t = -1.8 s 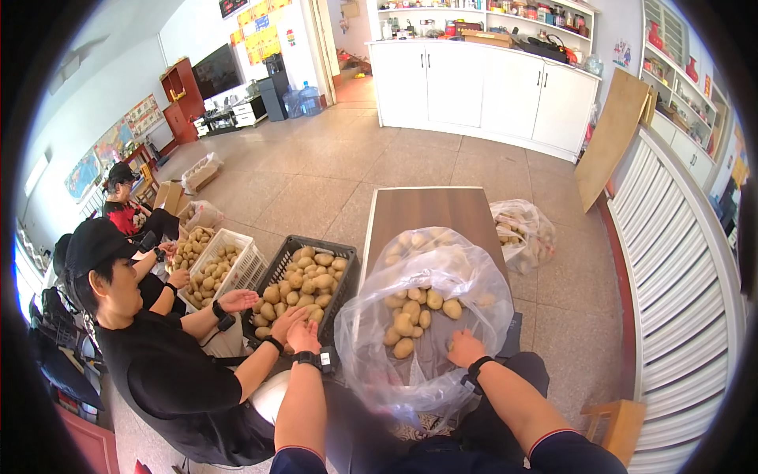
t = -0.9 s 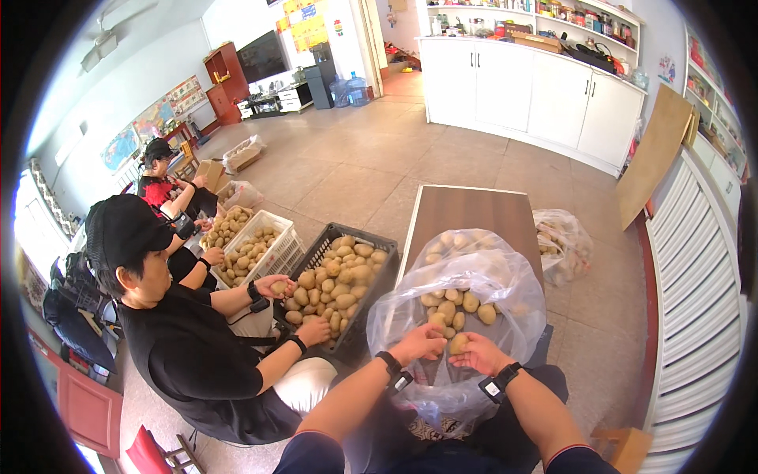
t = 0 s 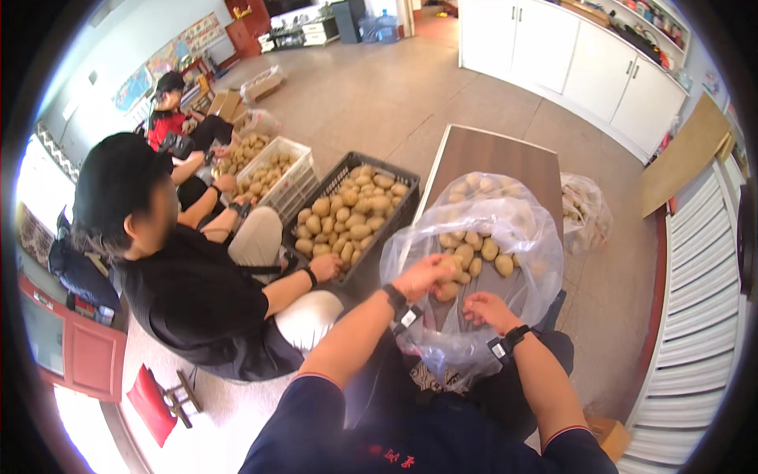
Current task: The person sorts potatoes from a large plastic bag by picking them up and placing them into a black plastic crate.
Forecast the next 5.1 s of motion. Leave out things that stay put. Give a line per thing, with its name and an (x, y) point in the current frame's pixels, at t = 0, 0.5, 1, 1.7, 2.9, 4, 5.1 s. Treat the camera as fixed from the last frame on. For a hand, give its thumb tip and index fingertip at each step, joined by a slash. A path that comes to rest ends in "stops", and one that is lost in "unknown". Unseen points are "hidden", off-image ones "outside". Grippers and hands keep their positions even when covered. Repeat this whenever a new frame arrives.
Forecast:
oval potato: (452, 264) (378, 237) (388, 238) hidden hidden hidden hidden
oval potato: (447, 290) (447, 290) (447, 290) (447, 290) (441, 307) (412, 299) (378, 241)
left hand: (454, 267)/(456, 262) (377, 225)/(381, 226) (344, 245)/(343, 241) (389, 233)/(393, 232) (435, 257)/(437, 259) (447, 262)/(448, 272) (388, 224)/(400, 226)
right hand: (468, 300)/(466, 300) (468, 307)/(467, 305) (466, 311)/(464, 308) (454, 298)/(460, 272) (453, 312)/(462, 293) (446, 274)/(446, 285) (474, 305)/(470, 288)

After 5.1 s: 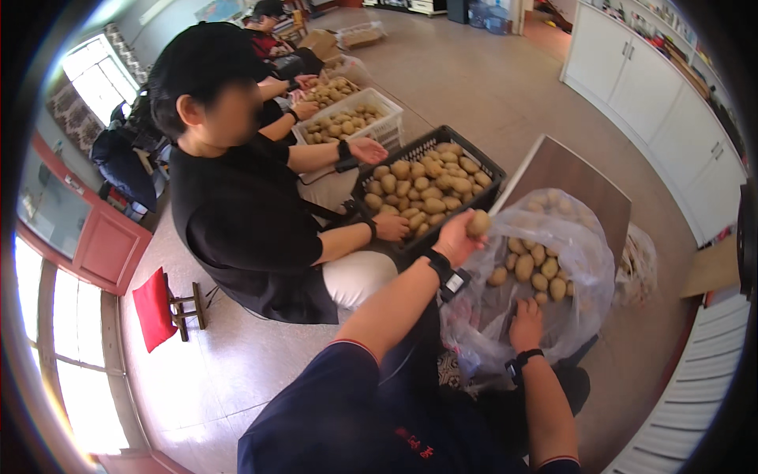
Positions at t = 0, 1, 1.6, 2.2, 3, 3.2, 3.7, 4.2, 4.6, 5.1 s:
oval potato: (478, 223) (446, 216) hidden hidden hidden hidden hidden hidden hidden hidden
oval potato: hidden hidden (528, 308) (509, 290) (503, 252) (497, 241) (450, 214) (428, 203) hidden hidden
left hand: (472, 208)/(483, 215) (447, 210)/(450, 208) (500, 244)/(502, 248) (520, 274)/(515, 277) (502, 232)/(505, 240) (492, 223)/(498, 230) (444, 200)/(455, 207) (422, 199)/(426, 201) (436, 200)/(444, 204) (489, 225)/(495, 232)
right hand: (518, 316)/(521, 299) (529, 333)/(535, 314) (520, 310)/(529, 297) (523, 278)/(509, 288) (524, 304)/(516, 311) (521, 308)/(513, 314) (516, 311)/(510, 316) (518, 316)/(513, 322) (516, 309)/(514, 312) (534, 293)/(540, 277)

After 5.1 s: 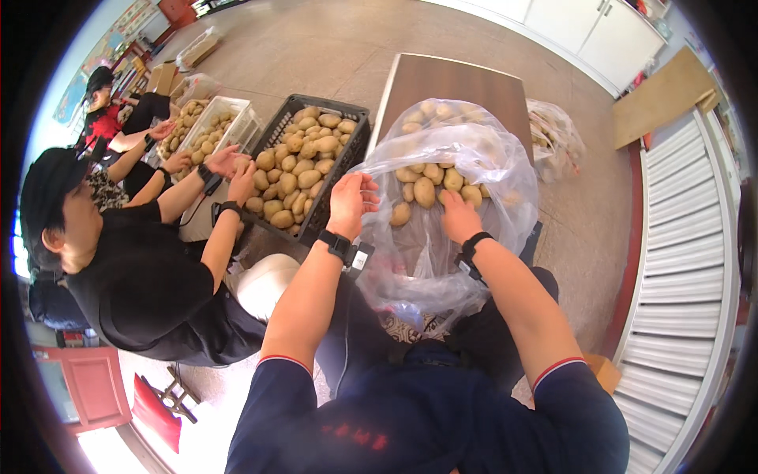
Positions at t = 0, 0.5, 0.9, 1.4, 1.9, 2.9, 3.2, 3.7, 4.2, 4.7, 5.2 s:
small oval potato: hidden hidden hidden (449, 233) (449, 233) (449, 228) (449, 227) (394, 208) (358, 185) (303, 191) (329, 186)
left hand: (357, 171)/(369, 175) (365, 175)/(374, 181) (374, 183)/(380, 190) unknown
right hand: (447, 211)/(445, 192) (447, 229)/(443, 212) (446, 236)/(445, 215) (516, 199)/(521, 188) (524, 230)/(530, 226) (447, 242)/(441, 230) (449, 227)/(447, 209) (393, 208)/(398, 208) (434, 237)/(435, 225) (456, 250)/(454, 237) (478, 257)/(482, 246)

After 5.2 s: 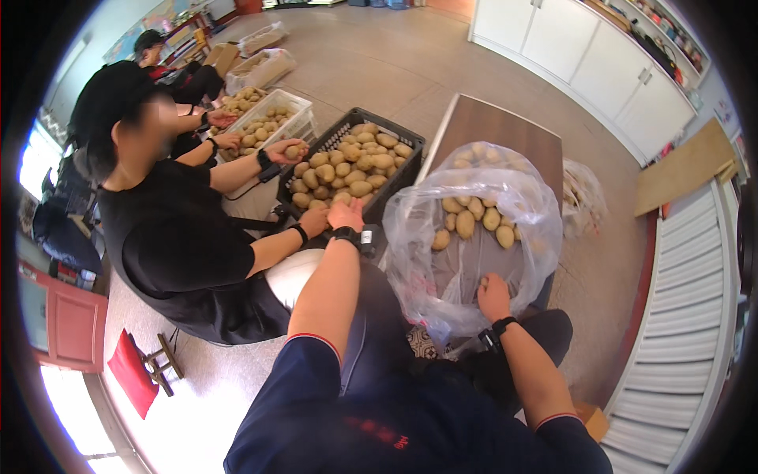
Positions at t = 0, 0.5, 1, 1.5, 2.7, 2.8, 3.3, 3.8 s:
large clear plastic bag: (474, 237) (474, 237) (474, 237) (474, 237) (452, 233) stops
small round potato: hidden (456, 269) (418, 235) (390, 207) hidden hidden hidden hidden
left hand: (339, 194)/(342, 189) (330, 183)/(336, 184) (406, 203)/(409, 215) (383, 191)/(391, 197) (364, 196)/(357, 199) stops
right hand: (483, 283)/(487, 274) (453, 268)/(454, 258) (419, 233)/(416, 236) (426, 254)/(425, 245) (465, 272)/(460, 274) (454, 272)/(451, 274) (443, 266)/(434, 269) (443, 265)/(439, 274)

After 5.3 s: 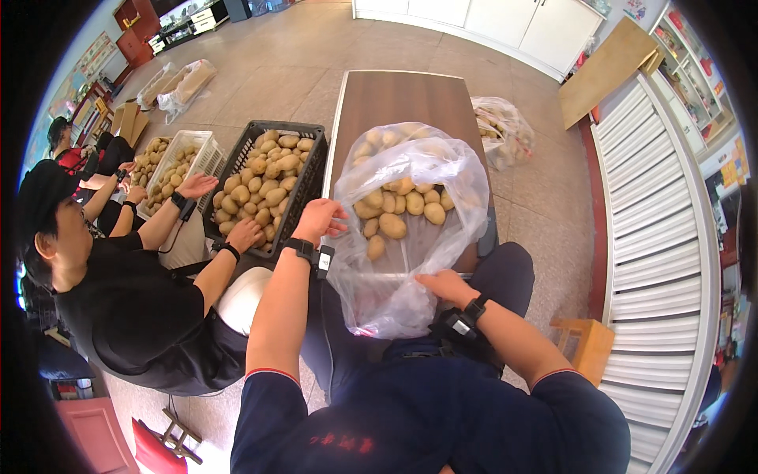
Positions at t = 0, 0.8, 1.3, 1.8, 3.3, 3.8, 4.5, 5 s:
large clear plastic bag: (407, 225) (404, 218) (398, 211) (395, 213) (382, 223) stops
large oval potato: (392, 225) (392, 225) (392, 225) (388, 222) (364, 210) (309, 196) (281, 210) (272, 213)
left hand: (341, 199)/(344, 206) (358, 201)/(353, 192) (338, 187)/(340, 187) (344, 191)/(344, 194) (358, 188)/(365, 198) (295, 184)/(305, 186) (270, 206)/(274, 202) (273, 207)/(270, 204)
right hand: (422, 271)/(428, 281) (424, 141)/(416, 147) (420, 145)/(422, 144) (393, 232)/(384, 220) (377, 199)/(372, 207) (379, 246)/(376, 233) (390, 260)/(381, 248) (407, 261)/(397, 249)

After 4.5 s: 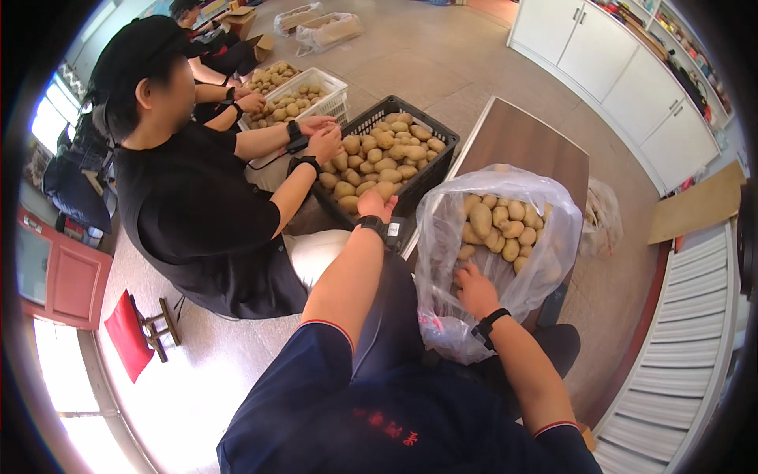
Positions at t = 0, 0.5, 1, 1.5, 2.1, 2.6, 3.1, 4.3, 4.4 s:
oblong potato: hidden hidden (485, 277) (471, 246) (454, 230) (435, 198) (400, 188) (349, 184) (370, 190)
left hand: (374, 182)/(379, 181) (377, 185)/(375, 180) (427, 185)/(428, 186) (453, 202)/(452, 204) (463, 212)/(464, 220) (429, 179)/(435, 189) (388, 175)/(396, 178) (371, 185)/(364, 190) (376, 186)/(369, 191)
right hand: (462, 287)/(459, 272) (474, 295)/(471, 280) (481, 276)/(480, 266) (475, 247)/(472, 234) (465, 230)/(460, 232) (469, 259)/(464, 261) (473, 290)/(478, 275) (466, 303)/(470, 284) (470, 304)/(474, 286)

